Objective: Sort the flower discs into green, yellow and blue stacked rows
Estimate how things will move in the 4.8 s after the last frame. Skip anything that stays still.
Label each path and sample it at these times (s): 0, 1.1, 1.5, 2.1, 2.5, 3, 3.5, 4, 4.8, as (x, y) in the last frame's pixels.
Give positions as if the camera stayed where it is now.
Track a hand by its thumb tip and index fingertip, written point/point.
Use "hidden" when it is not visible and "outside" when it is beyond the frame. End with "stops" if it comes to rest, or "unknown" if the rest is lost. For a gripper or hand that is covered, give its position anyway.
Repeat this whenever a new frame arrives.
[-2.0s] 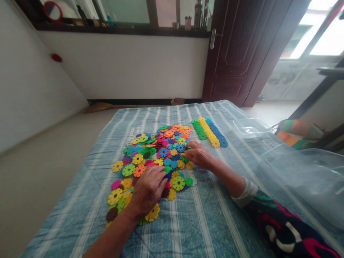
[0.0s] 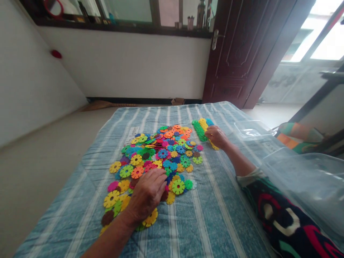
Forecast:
green flower disc: (168, 171) (168, 171) (168, 171) (168, 171) (169, 168) (177, 161) (208, 135) (207, 137) (205, 141)
right hand: (206, 134)/(206, 139) (175, 169)/(176, 172) (176, 168)/(178, 169) (172, 172)/(172, 168) (171, 168)/(174, 171) (177, 156)/(175, 161) (210, 134)/(208, 138) (208, 136)/(205, 136) (204, 143)/(202, 142)

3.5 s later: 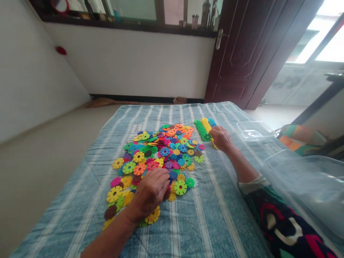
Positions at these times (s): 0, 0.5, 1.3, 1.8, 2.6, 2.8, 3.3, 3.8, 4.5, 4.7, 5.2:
green flower disc: (210, 135) (209, 137) (207, 141) stops
small yellow flower disc: (191, 166) (191, 166) (191, 166) (191, 166) (214, 137) (214, 137) (213, 136) (215, 140) (218, 147) stops
left hand: (168, 180)/(172, 178) (168, 180)/(171, 178) (169, 179)/(171, 178) (169, 179)/(172, 179) (168, 180)/(172, 178) (168, 179)/(172, 178) (168, 179)/(171, 178) (168, 179)/(171, 178) (168, 180)/(172, 179) (169, 180)/(171, 181) (162, 177)/(165, 179)
right hand: (212, 133)/(210, 137) (210, 136)/(207, 136) (205, 142)/(204, 141) (187, 167)/(187, 160) (210, 136)/(208, 138) (209, 136)/(207, 139) (209, 136)/(206, 137) (206, 143)/(205, 140) (197, 147)/(198, 147) (187, 157)/(190, 159) (180, 176)/(182, 175)

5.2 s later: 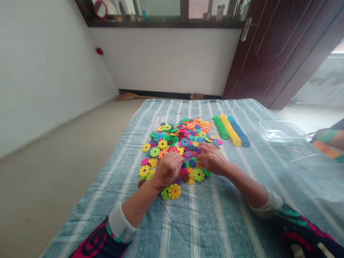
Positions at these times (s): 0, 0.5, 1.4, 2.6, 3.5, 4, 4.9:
blue flower disc: hidden hidden hidden (198, 156) (222, 139) (231, 133) (239, 140)
left hand: (182, 161)/(184, 163) (175, 160)/(178, 154) (170, 160)/(171, 161) (166, 161)/(168, 160) (171, 149)/(171, 150) (157, 144)/(155, 146) (153, 156)/(149, 156)

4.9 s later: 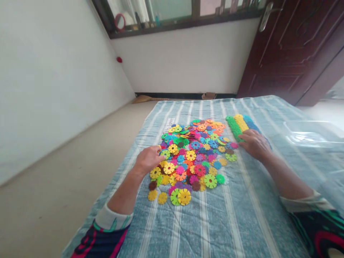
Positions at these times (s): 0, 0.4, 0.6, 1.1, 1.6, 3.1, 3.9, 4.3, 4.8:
blue flower disc: (258, 142) (264, 145) (267, 148) stops
small yellow flower disc: hidden hidden hidden hidden hidden (192, 155) (248, 132) (248, 138) (252, 141)
left hand: (164, 157)/(161, 157) (169, 155)/(170, 148) (175, 157)/(178, 151) (178, 151)/(178, 147) (180, 153)/(179, 146) (191, 157)/(192, 160) (188, 155)/(190, 156) (189, 156)/(189, 154) (190, 156)/(187, 158)
right hand: (240, 141)/(237, 139) (236, 140)/(234, 141) (234, 141)/(231, 143) (232, 140)/(231, 146) (230, 141)/(229, 147) (203, 156)/(203, 158) (240, 132)/(238, 135) (246, 134)/(244, 139) (244, 133)/(242, 138)

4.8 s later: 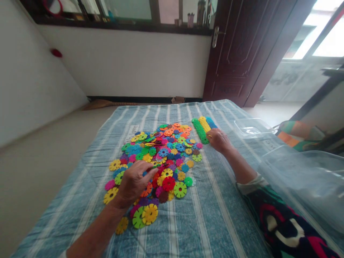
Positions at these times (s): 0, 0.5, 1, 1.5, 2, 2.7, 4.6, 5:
green flower disc: (155, 167) (163, 167) (200, 138) (209, 140) (208, 141) stops
small yellow flower disc: hidden hidden hidden hidden hidden (180, 152) (211, 136) (214, 140)
left hand: (156, 169)/(154, 171) (160, 170)/(162, 171) (165, 174)/(167, 175) (165, 175)/(167, 176) (166, 176)/(169, 172) (170, 178)/(170, 168) stops
right hand: (208, 136)/(207, 140) (167, 167)/(168, 169) (202, 138)/(203, 145) (209, 138)/(208, 142) (198, 144)/(196, 145) (176, 166)/(175, 159) (209, 138)/(206, 138) (203, 144)/(200, 141)

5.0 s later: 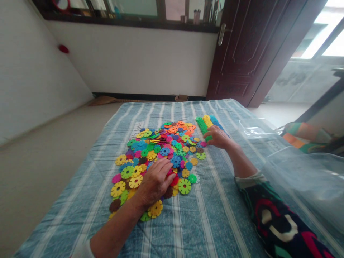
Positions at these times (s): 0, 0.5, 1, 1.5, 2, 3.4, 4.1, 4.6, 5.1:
green flower disc: hidden hidden (179, 153) (179, 153) (199, 137) (211, 138) (212, 141) (212, 144) (212, 144)
left hand: (173, 173)/(175, 166) (175, 174)/(177, 164) (178, 178)/(180, 167) (176, 174)/(177, 169) stops
right hand: (207, 142)/(204, 139) (187, 148)/(186, 148) (180, 156)/(182, 152) (178, 157)/(181, 154) (198, 135)/(200, 136) (210, 142)/(206, 138) (192, 141)/(193, 142) (178, 157)/(177, 153) (179, 155)/(179, 155)

